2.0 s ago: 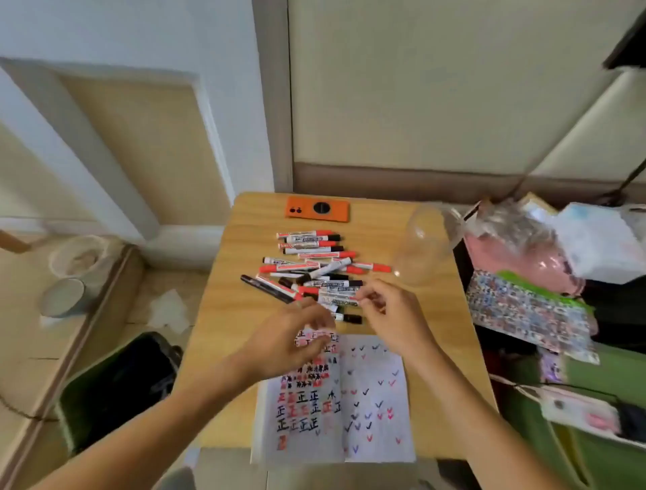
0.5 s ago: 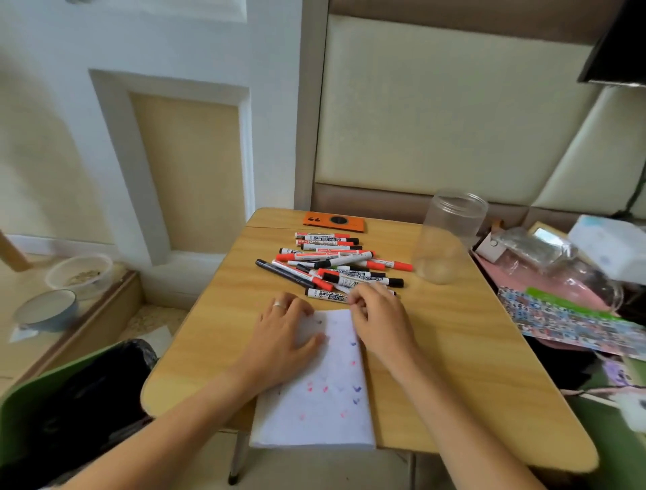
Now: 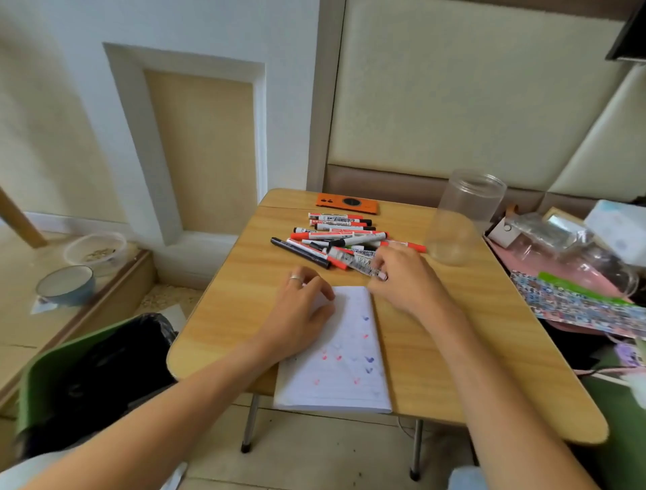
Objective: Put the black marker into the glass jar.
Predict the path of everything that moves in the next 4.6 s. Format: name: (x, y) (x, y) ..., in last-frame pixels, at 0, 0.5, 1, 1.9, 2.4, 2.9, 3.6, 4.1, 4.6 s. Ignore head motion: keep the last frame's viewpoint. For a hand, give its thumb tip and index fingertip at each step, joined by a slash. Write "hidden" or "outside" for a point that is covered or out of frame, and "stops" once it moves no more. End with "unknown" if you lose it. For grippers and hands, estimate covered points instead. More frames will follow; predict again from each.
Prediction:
white marker with black ends: (356, 264) (355, 283) (332, 300) (327, 292) (329, 298) (331, 295) (376, 252) (368, 269) (364, 274)
lined paper notebook: (334, 351) (334, 351) (334, 351) (334, 351) (334, 351) (334, 351) (334, 351) (368, 353) (363, 349)
black marker cap: hidden (330, 296) hidden hidden (308, 270) (316, 271) (312, 265) stops
left hand: (332, 307)/(330, 298) (334, 299)/(327, 303) (329, 292)/(327, 305) (323, 287)/(318, 301) (312, 269)/(318, 264) (313, 266)/(307, 260) (342, 332)/(329, 298) (349, 334)/(334, 300) (340, 334)/(329, 304)
right hand: (376, 278)/(374, 269) (364, 268)/(370, 234) (328, 301)/(330, 291) (326, 299)/(341, 303) (319, 295)/(333, 291) (325, 291)/(335, 290) (364, 260)/(355, 240) (346, 272)/(349, 277) (341, 279)/(347, 284)

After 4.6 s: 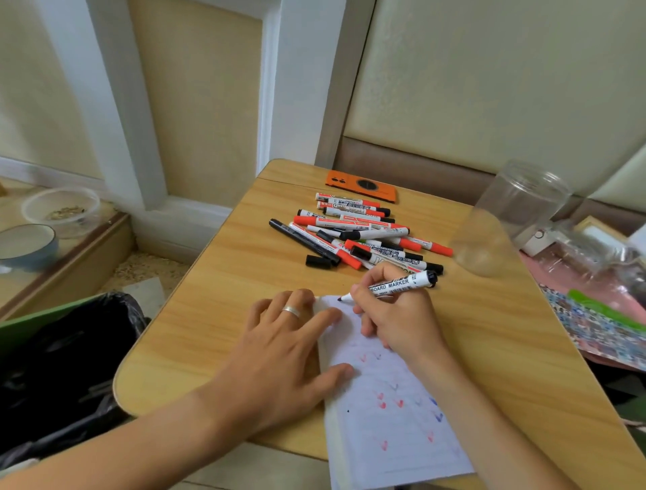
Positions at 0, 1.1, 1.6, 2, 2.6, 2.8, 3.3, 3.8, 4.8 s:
white marker with black ends: (392, 288) (390, 288) (392, 287) (391, 288) (403, 289) (404, 289) (402, 288) (393, 292) (362, 301)
black marker cap: (319, 263) (319, 263) (319, 263) (319, 263) (319, 263) (321, 264) (327, 277) (333, 297) (324, 299)
left hand: (352, 364)/(338, 317) (350, 362)/(341, 317) (350, 362)/(342, 317) (364, 381)/(339, 322) (348, 351)/(339, 311) (311, 278)/(322, 250) (321, 280)/(332, 267) (342, 302)/(352, 289) (369, 312)/(361, 305)
right hand: (355, 286)/(362, 293) (352, 290)/(360, 296) (354, 290)/(362, 296) (350, 290)/(358, 297) (366, 289)/(373, 297) (369, 286)/(375, 295) (382, 277)/(375, 285) (372, 286)/(371, 296) (382, 274)/(379, 302)

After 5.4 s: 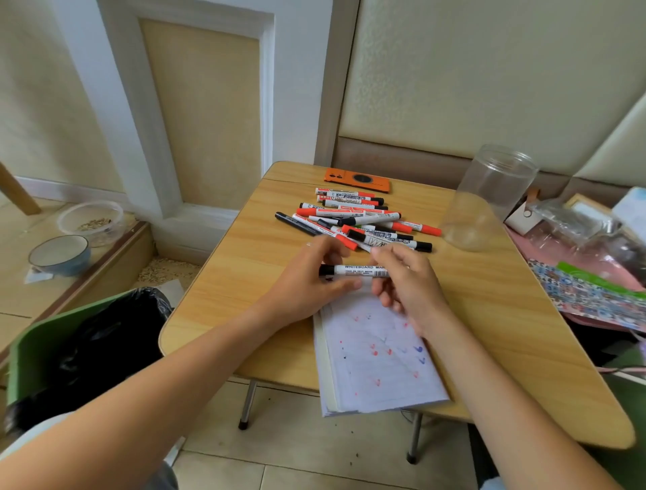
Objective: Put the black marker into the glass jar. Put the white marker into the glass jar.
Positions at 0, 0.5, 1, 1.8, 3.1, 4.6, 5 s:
white marker with black ends: (360, 271) (443, 207) (497, 162) (484, 249) stops
white marker with black ends: (376, 241) (376, 241) (376, 241) (376, 241) (347, 252) (349, 289) (348, 291)
clear jar: (488, 198) (488, 198) (488, 198) (498, 236) (489, 236) stops
black marker cap: (327, 271) (401, 217) (477, 188) (454, 256) stops
black marker cap: (355, 235) (355, 235) (355, 235) (355, 235) (336, 250) (311, 244) (318, 250)
left hand: (361, 283)/(347, 257) (369, 316)/(342, 273) (362, 312)/(351, 281) (371, 314)/(348, 282) (341, 261)/(335, 247) (321, 243)/(319, 240) (334, 248)/(319, 235)
right hand: (374, 250)/(371, 266) (461, 197)/(457, 206) (507, 141)/(512, 154) (497, 190)/(503, 207) (357, 262)/(348, 243) (374, 274)/(351, 260) (367, 276)/(352, 261)

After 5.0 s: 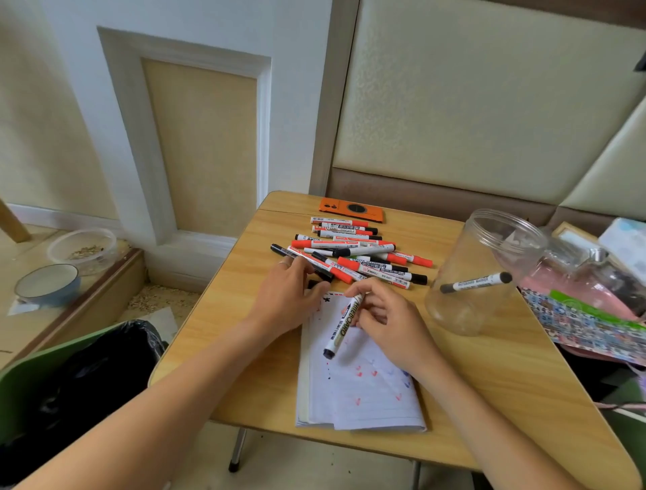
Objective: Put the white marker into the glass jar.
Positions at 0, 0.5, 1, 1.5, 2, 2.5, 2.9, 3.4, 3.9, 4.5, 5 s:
white marker with black ends: (344, 324) (380, 264) (394, 281) (383, 290) stops
black marker cap: (313, 284) (317, 286) (317, 286) (317, 286) (317, 286) (317, 286) (317, 286) (317, 286) (317, 286) (316, 282) (330, 294)
left hand: (330, 282)/(314, 269) (344, 342)/(320, 289) (345, 353)/(342, 321) (344, 354)/(341, 319) (345, 354)/(341, 318) (344, 356)/(338, 324) (344, 367)/(345, 312) (344, 364)/(344, 313) (341, 337)/(333, 309) (315, 288)/(320, 278) (335, 301)/(345, 289)
right hand: (363, 312)/(348, 297) (358, 266)/(346, 272) (356, 278)/(364, 292) (349, 294)/(358, 302) (347, 296)/(356, 303) (348, 295)/(357, 303) (348, 292)/(358, 301) (351, 296)/(359, 303) (351, 289)/(358, 301) (355, 285)/(348, 287) (359, 281)/(353, 292)

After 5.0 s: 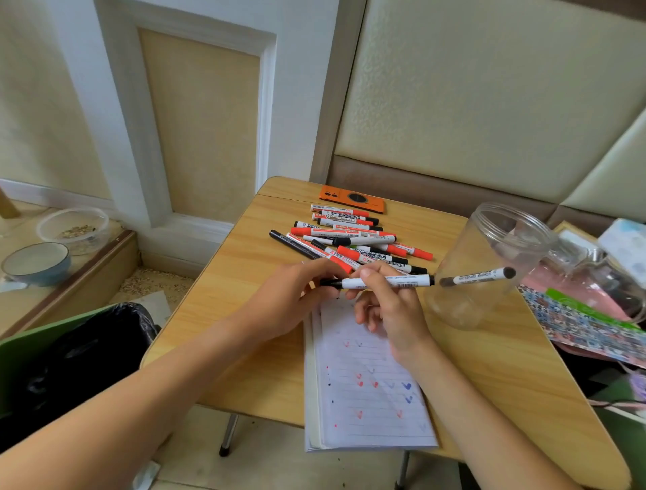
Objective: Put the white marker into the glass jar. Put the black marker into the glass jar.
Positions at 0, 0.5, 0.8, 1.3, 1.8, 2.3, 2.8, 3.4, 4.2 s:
white marker with black ends: (382, 282) (345, 291) (346, 295) (344, 295) (350, 278) (566, 180) (475, 283) (464, 275) (464, 275)
all-black marker: (297, 247) (297, 247) (297, 247) (297, 247) (297, 247) (297, 247) (297, 247) (297, 247) (309, 235)
black marker cap: (330, 283) (310, 285) (315, 292) (315, 292) (316, 270) (496, 199) (467, 314) (471, 308) (471, 308)
left hand: (335, 290)/(345, 278) (338, 292)/(337, 282) (354, 300)/(354, 287) (353, 298)/(351, 289) (336, 316)/(304, 262) (337, 323)/(316, 285) (337, 321)/(319, 283) (334, 318)/(322, 294) (334, 325)/(323, 310)
right hand: (360, 270)/(354, 281) (371, 268)/(356, 282) (369, 274)/(357, 286) (366, 277)/(359, 291) (380, 278)/(369, 276) (611, 159)/(614, 153) (484, 227)/(492, 245) (394, 227)/(392, 219) (326, 267)/(329, 263)

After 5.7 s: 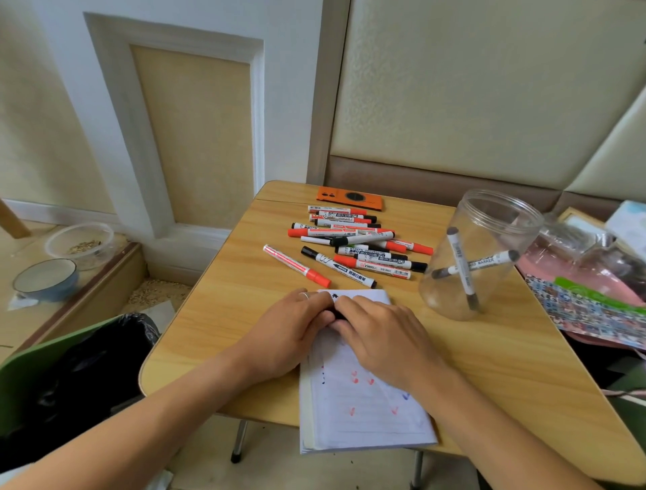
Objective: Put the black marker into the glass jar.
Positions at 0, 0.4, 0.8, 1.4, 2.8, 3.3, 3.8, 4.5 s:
all-black marker: (337, 312) (336, 308) (338, 318) (373, 304) (373, 281) stops
left hand: (333, 309)/(326, 322) (324, 303)/(324, 311) (292, 278)/(298, 267) (342, 335)/(316, 270) (333, 330)/(342, 299) stops
right hand: (335, 318)/(339, 316) (332, 314)/(347, 318) (326, 319)/(346, 324) (368, 287)/(363, 272) (349, 285)/(348, 292) stops

